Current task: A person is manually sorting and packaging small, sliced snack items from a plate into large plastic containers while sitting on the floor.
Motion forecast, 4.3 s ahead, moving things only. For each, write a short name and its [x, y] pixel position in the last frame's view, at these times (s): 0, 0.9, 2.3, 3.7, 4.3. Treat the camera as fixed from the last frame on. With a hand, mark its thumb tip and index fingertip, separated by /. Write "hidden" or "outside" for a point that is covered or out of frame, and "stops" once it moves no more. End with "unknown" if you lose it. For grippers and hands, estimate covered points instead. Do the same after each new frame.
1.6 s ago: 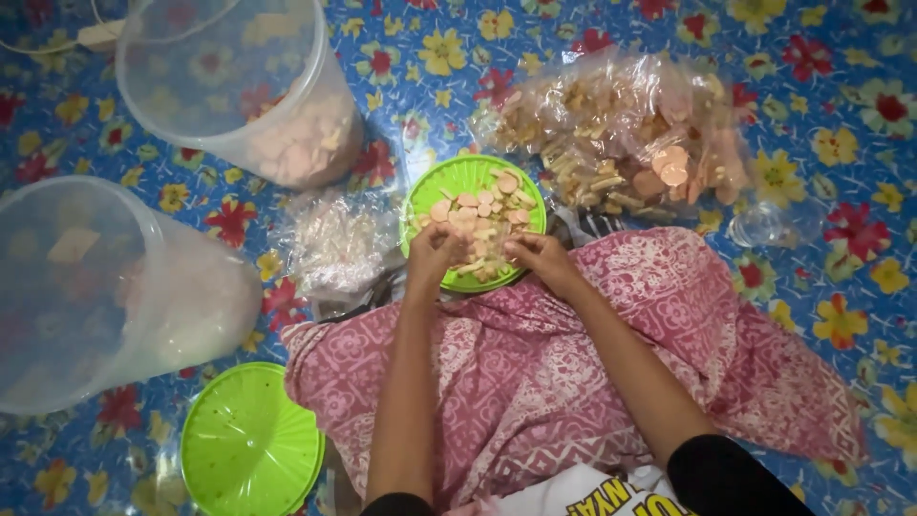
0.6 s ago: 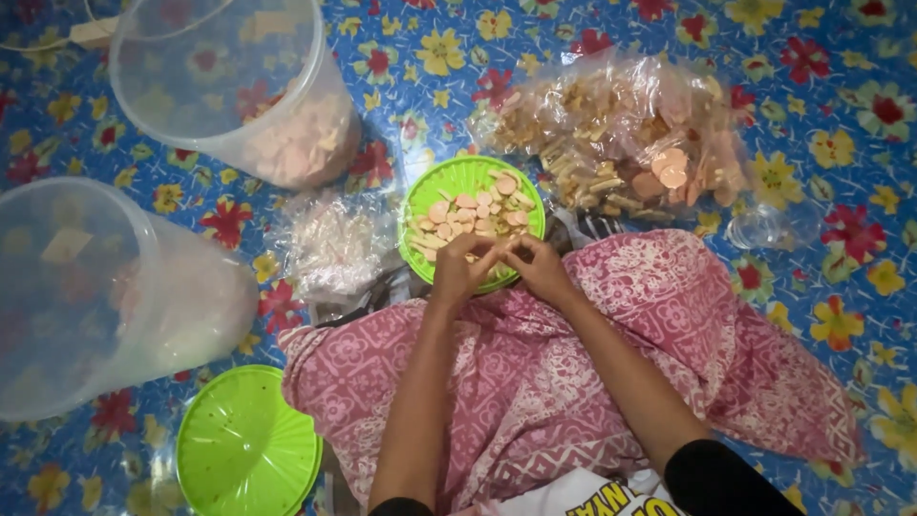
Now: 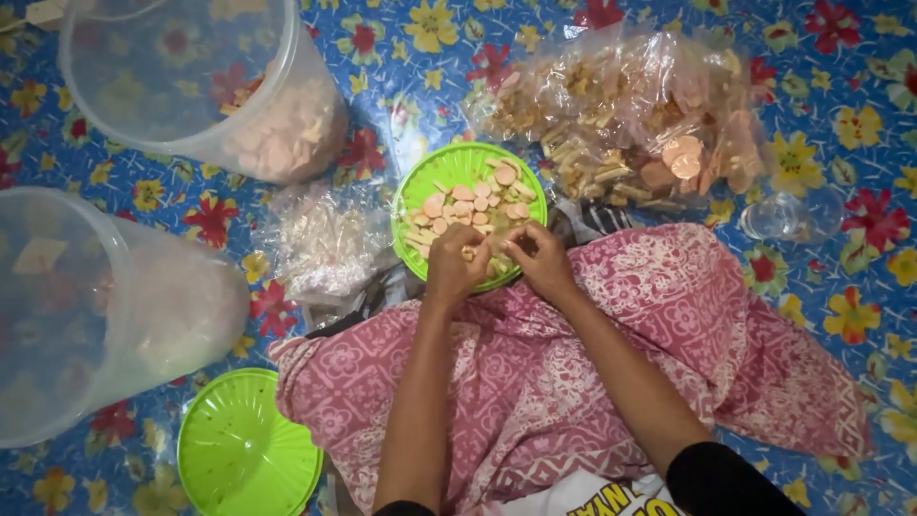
right hand: [505, 247]/[510, 243] [505, 253]/[506, 242] [529, 218]/[523, 205] [517, 230]/[520, 218] [512, 244]/[504, 221]

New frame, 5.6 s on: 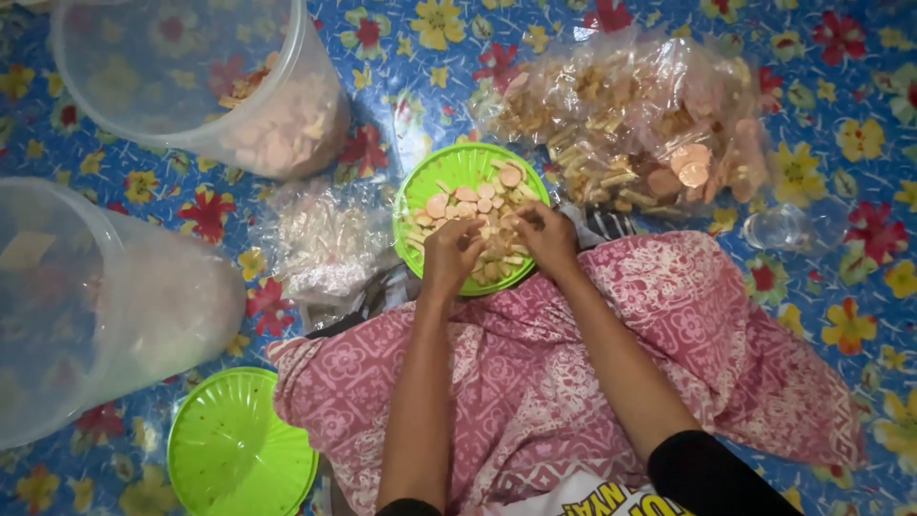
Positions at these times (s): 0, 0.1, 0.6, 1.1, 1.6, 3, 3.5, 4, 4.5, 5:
small clear plastic snack bag: [494, 247] [496, 248] [493, 257] [494, 266] [491, 253] [492, 252] [493, 259] [494, 257] [496, 253] [499, 245]
round pink snack slice: hidden hidden hidden hidden hidden [513, 227] [511, 238] [501, 243] hidden hidden
left hand: [485, 250]/[484, 224] [485, 250]/[484, 225] [486, 255]/[482, 232] [485, 261]/[482, 239] [481, 248]/[477, 223] [486, 252]/[482, 228] [486, 257]/[481, 233] [487, 255]/[484, 229] [494, 254]/[491, 228] [500, 237]/[496, 215]
right hand: [513, 225]/[518, 217] [509, 233]/[512, 223] [517, 242]/[519, 226] [508, 253]/[506, 234] [534, 247]/[529, 233] [519, 236]/[523, 218] [517, 244]/[521, 226] [508, 250]/[511, 231] [503, 250]/[504, 229] [501, 238]/[504, 226]

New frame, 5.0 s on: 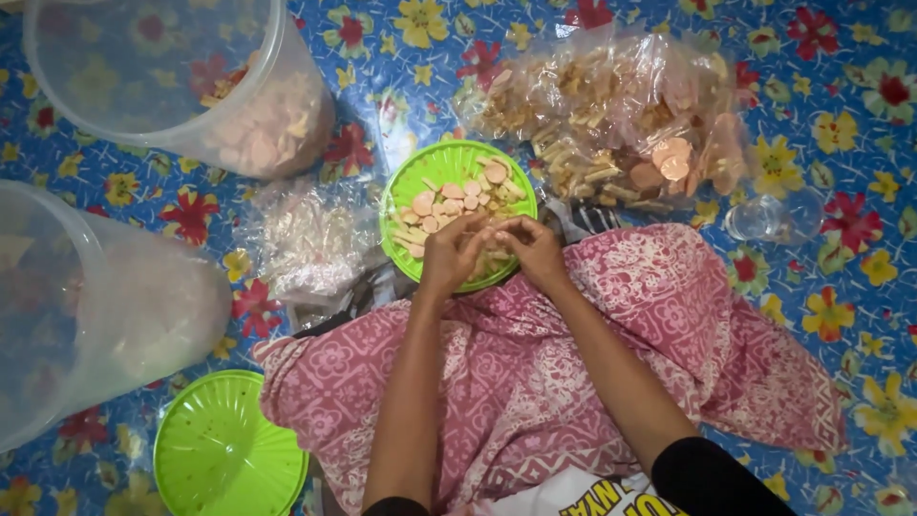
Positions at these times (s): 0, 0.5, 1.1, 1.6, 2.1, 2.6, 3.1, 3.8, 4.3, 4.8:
small clear plastic snack bag: [491, 247] [486, 254] [482, 266] [480, 264] [481, 248] [538, 196] [725, 117] hidden hidden hidden
left hand: [492, 238]/[488, 216] [482, 242]/[477, 221] [477, 253]/[476, 246] [473, 243]/[470, 241] [465, 227]/[468, 229] [442, 213]/[439, 197] [437, 217]/[439, 201] [330, 217]/[326, 202] [354, 220]/[337, 210] [349, 216]/[352, 215]
right hand: [493, 239]/[496, 227] [498, 245]/[496, 240] [490, 260]/[496, 246] [496, 249]/[498, 243] [498, 235]/[502, 232] [565, 207]/[564, 208] [709, 153]/[725, 136] [503, 253]/[501, 241] [503, 250]/[497, 239] [498, 244]/[493, 234]

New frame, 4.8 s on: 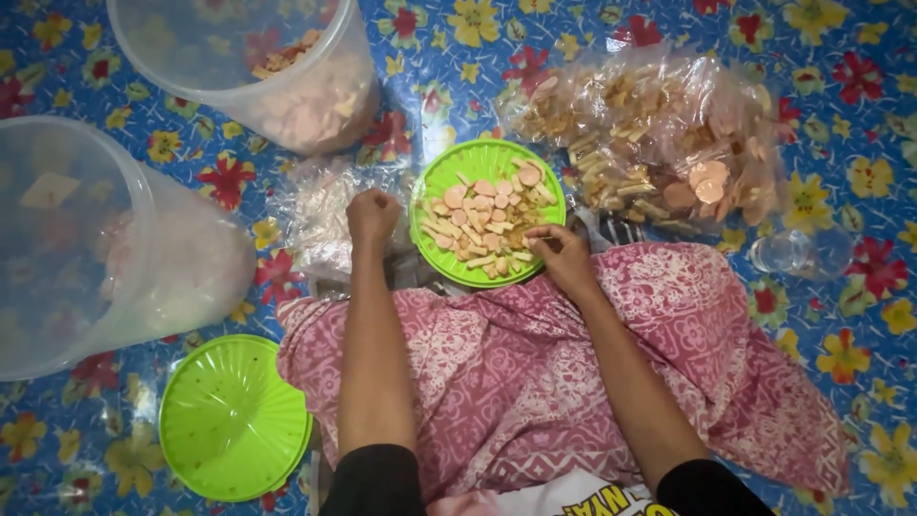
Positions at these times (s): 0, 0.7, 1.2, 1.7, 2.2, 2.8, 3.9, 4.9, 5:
small clear plastic snack bag: [390, 193] [506, 263] [512, 259] [518, 264] [522, 252] [516, 253] [519, 263] [498, 234] [501, 236]
left hand: [387, 204]/[389, 203] [504, 249]/[506, 241] [503, 248]/[501, 240] [525, 256]/[521, 247] [514, 243]/[510, 245] [508, 248]/[507, 238] [515, 269]/[516, 249] [496, 218]/[486, 204] [499, 222]/[491, 208]
right hand: [531, 248]/[528, 237] [525, 265]/[523, 255] [531, 256]/[533, 247] [523, 262]/[527, 255] [528, 250]/[535, 244] [534, 255]/[525, 251] [531, 266]/[524, 251] [532, 253]/[534, 235] [533, 252]/[533, 237]

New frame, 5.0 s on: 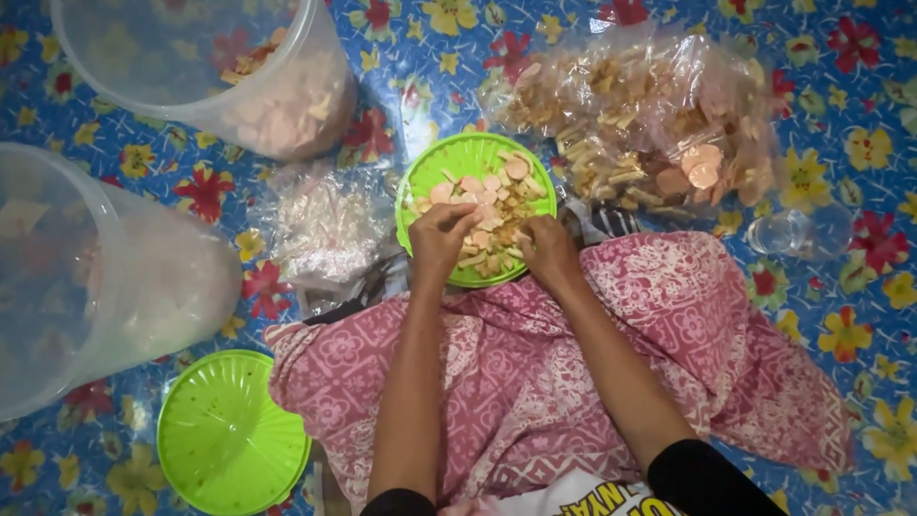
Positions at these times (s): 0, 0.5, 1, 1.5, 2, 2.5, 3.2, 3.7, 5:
small clear plastic snack bag: [487, 235] [500, 242] [502, 249] [498, 250] [497, 246] [495, 242] [498, 244] [497, 255] [479, 229]
left hand: [485, 221]/[475, 206] [491, 239]/[491, 224] [498, 253]/[498, 234] [486, 250]/[486, 232] [492, 247]/[491, 231] [489, 239]/[489, 219] [496, 240]/[491, 221] [495, 254]/[494, 227] [476, 219]/[467, 199]
right hand: [524, 245]/[523, 230] [516, 237]/[520, 216] [511, 244]/[520, 213] [526, 242]/[522, 221] [523, 244]/[519, 229] [520, 230]/[526, 220] [515, 233]/[523, 219] [508, 247]/[508, 229] [498, 228]/[495, 215]

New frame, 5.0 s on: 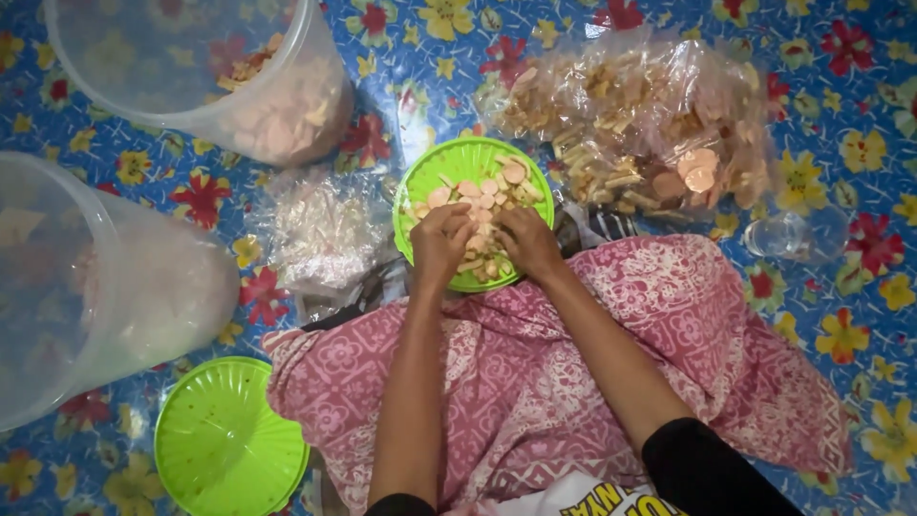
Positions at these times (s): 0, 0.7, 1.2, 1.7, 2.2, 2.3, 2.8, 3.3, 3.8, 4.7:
small clear plastic snack bag: [480, 238] [484, 245] [494, 255] [497, 254] [495, 250] [496, 247] [493, 248] [491, 250] [500, 252] hidden
left hand: [477, 228]/[468, 209] [479, 240]/[473, 217] [493, 263]/[492, 220] [499, 261]/[498, 226] [497, 236]/[496, 234] [496, 232]/[495, 230] [499, 233]/[495, 228] [481, 234]/[482, 236] [452, 224]/[458, 216] [414, 202]/[415, 188]
right hand: [498, 237]/[495, 223] [512, 231]/[514, 221] [511, 240]/[514, 227] [501, 246]/[507, 222] [506, 251]/[503, 218] [499, 243]/[505, 216] [500, 240]/[502, 231] [500, 251]/[505, 245] [522, 266]/[523, 259] [581, 208]/[587, 190]

